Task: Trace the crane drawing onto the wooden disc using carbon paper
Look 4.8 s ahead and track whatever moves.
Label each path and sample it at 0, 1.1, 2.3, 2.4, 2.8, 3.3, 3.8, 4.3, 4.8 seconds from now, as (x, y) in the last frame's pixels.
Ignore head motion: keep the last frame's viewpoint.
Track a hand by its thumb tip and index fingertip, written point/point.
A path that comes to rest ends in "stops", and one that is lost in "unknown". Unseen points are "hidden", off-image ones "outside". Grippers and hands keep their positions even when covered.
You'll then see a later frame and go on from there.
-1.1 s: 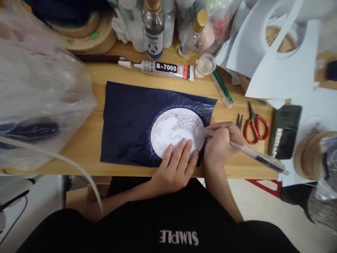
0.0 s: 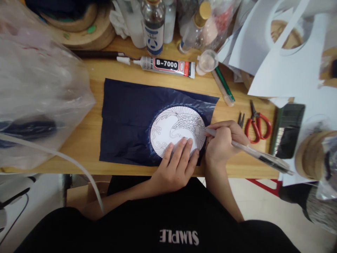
clear ballpoint pen: (248, 150) (244, 149) (249, 153) (247, 151) (249, 154) (269, 155) (238, 151) stops
left hand: (194, 165)/(198, 150) (194, 165)/(197, 150) (193, 164)/(198, 150) (194, 164)/(197, 150) (194, 165)/(197, 150) (199, 173)/(197, 151) (197, 170)/(197, 151) (193, 163)/(197, 151) (194, 165)/(197, 151)
right hand: (217, 131)/(209, 128) (215, 131)/(205, 129) (217, 132)/(209, 128) (217, 132)/(208, 129) (221, 132)/(216, 129) (275, 120)/(244, 123) (221, 127)/(213, 125) (216, 132)/(206, 131) (213, 132)/(203, 131)

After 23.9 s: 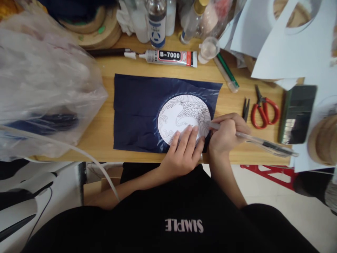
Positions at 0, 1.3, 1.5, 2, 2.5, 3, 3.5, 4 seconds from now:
clear ballpoint pen: (252, 139) (249, 138) (248, 138) (265, 150) (245, 145) stops
right hand: (222, 124)/(212, 123) (219, 123)/(209, 122) (219, 123)/(209, 122) (243, 121)/(236, 118) (220, 127)/(211, 124) (222, 126)/(212, 125) (220, 127)/(210, 125) (218, 127)/(208, 125)

